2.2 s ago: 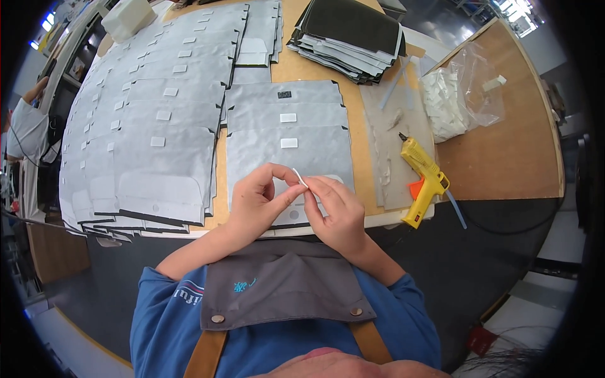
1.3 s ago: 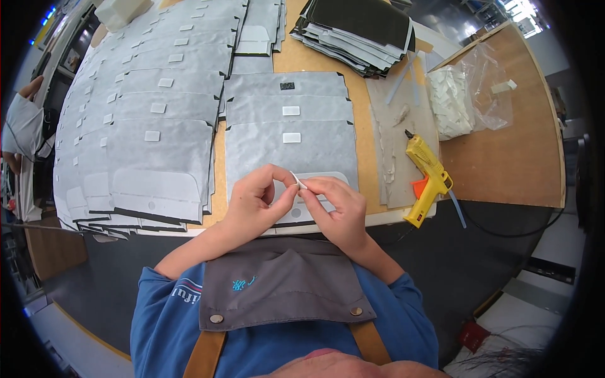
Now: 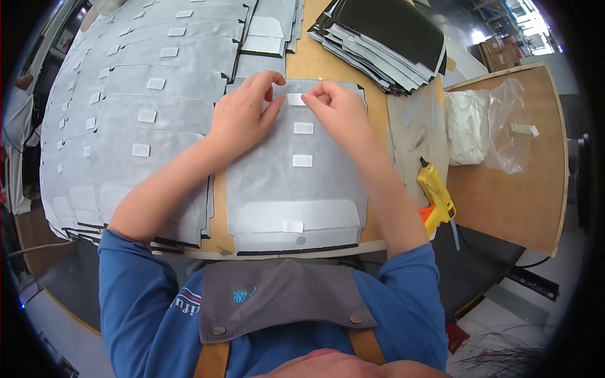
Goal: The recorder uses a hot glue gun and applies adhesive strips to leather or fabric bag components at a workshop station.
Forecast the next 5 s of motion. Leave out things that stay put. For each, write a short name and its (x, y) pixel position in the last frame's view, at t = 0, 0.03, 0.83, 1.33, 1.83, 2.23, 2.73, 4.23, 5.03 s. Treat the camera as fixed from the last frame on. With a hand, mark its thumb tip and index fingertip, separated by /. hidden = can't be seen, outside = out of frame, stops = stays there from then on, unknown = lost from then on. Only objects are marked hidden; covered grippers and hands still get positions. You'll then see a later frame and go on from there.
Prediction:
left hand: (280, 103)/(279, 90) (278, 98)/(278, 85) (282, 109)/(295, 98) (281, 109)/(296, 97) (281, 109)/(298, 98) (281, 111)/(298, 102) (282, 108)/(297, 96) (294, 229)/(300, 221) (223, 239)/(226, 236)
right hand: (307, 100)/(313, 103) (304, 95)/(310, 98) (315, 95)/(321, 89) (312, 127)/(312, 99) (315, 124)/(311, 100) (309, 123)/(309, 97) (312, 119)/(308, 96) (312, 111)/(307, 92) (264, 57)/(263, 33)

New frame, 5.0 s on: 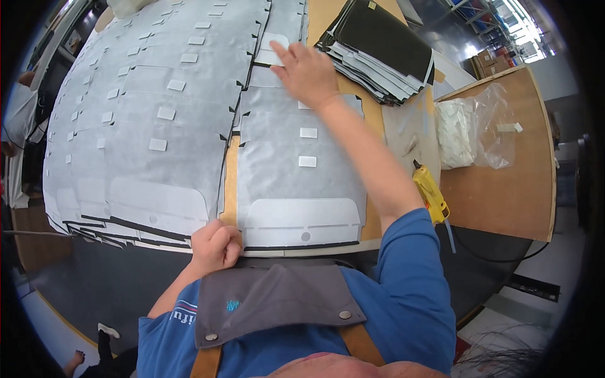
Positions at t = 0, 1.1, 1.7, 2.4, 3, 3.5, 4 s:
small white adhesive patch: (304, 105) hidden hidden (288, 114) (234, 114) (235, 113) (237, 109)
bunch of grey panels with white patches: (302, 171) (302, 171) (300, 175) (278, 177) (247, 177) stops
left hand: (230, 236)/(234, 232) (224, 227)/(234, 218) (244, 178)/(229, 157) (224, 180)/(212, 188) (189, 194)/(175, 208) (191, 195)/(178, 207) (191, 192)/(179, 204)
right hand: (274, 71)/(274, 48) (293, 100)/(305, 88) (326, 121)/(325, 115) (346, 125)/(344, 112) (323, 177)/(340, 152) (301, 166)/(308, 157) (288, 125)/(312, 100)

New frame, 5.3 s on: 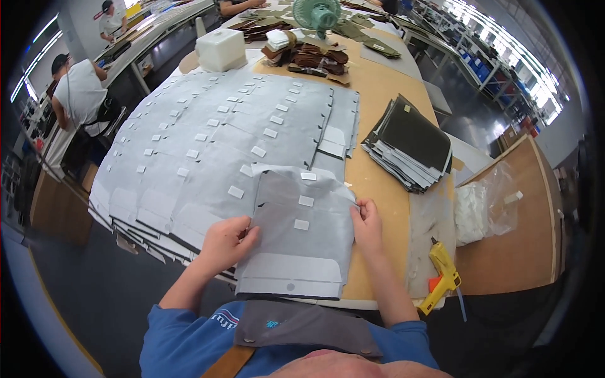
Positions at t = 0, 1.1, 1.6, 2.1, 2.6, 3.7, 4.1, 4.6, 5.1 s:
bunch of grey panels with white patches: (299, 232) (325, 117) (318, 113) (325, 113) stops
grey and dark olive bag panel: (416, 134) (416, 134) (416, 134) (416, 134) (416, 134) (419, 130) (437, 93) (332, 204) (348, 198)
left hand: (256, 231)/(242, 234) (296, 97)/(287, 100) (294, 80)/(289, 82) (337, 288)/(352, 293) (281, 255)/(292, 251) (291, 262)/(302, 257) (288, 261)/(298, 253) (284, 250)/(286, 227) (295, 238)/(290, 219)
right hand: (349, 209)/(353, 205) (369, 97)/(371, 102) (357, 130)/(355, 99) (399, 184)/(402, 188) (379, 143)/(391, 119) (392, 134)/(393, 129) (454, 99)/(456, 95) (406, 174)/(400, 173) (391, 172)/(398, 167)

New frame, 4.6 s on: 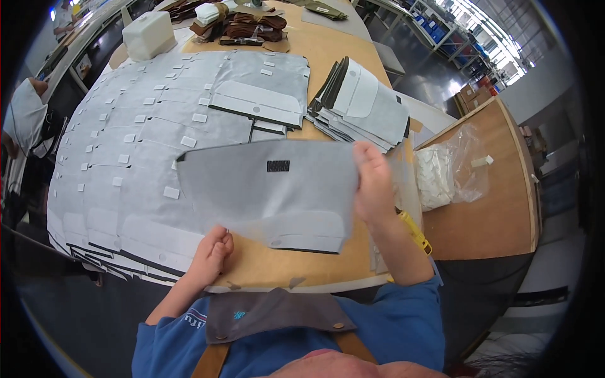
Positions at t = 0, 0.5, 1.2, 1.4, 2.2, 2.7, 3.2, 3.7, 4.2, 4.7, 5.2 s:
grey and dark olive bag panel: (272, 194) (293, 179) (296, 170) stops
grey and dark olive bag panel: (373, 102) (373, 102) (373, 100) (372, 100) (237, 211) (281, 244) (296, 211) (297, 200) stops
grey and dark olive bag panel: hidden hidden hidden hidden (365, 100) (365, 100) (365, 100) (365, 100) (365, 96) (381, 64) (303, 214)
left hand: (234, 246)/(233, 219) (244, 231)/(237, 209) (246, 235)/(248, 224) (246, 236)/(248, 225) (199, 203)/(224, 209) (221, 224)/(227, 229) (248, 181)/(234, 186) (243, 183)/(235, 168) (249, 192)/(245, 181) (252, 193)/(251, 183) (245, 230)/(245, 236)
right hand: (357, 147)/(350, 146) (341, 142)/(349, 136) (336, 109)/(343, 100) (351, 98)/(355, 98) (314, 248)/(320, 237) (334, 257)/(338, 250) (340, 251)/(342, 246) (354, 191)/(364, 174) (330, 109)/(340, 92) (410, 72)/(413, 65) (397, 169)/(390, 165)

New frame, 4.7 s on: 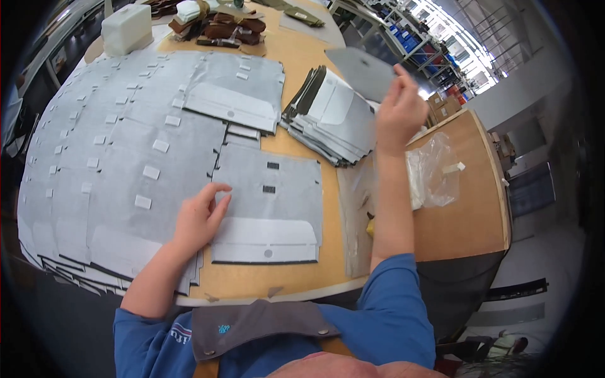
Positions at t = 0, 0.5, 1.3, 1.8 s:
grey and dark olive bag panel: (365, 74) (283, 223) (266, 240) (276, 245)
left hand: (227, 200)/(225, 190) (221, 240)/(221, 246) (206, 230)/(195, 225) (271, 260)/(288, 252)
right hand: (392, 83)/(396, 76) (376, 176)/(369, 173) (319, 221)/(334, 200) (370, 259)/(384, 262)

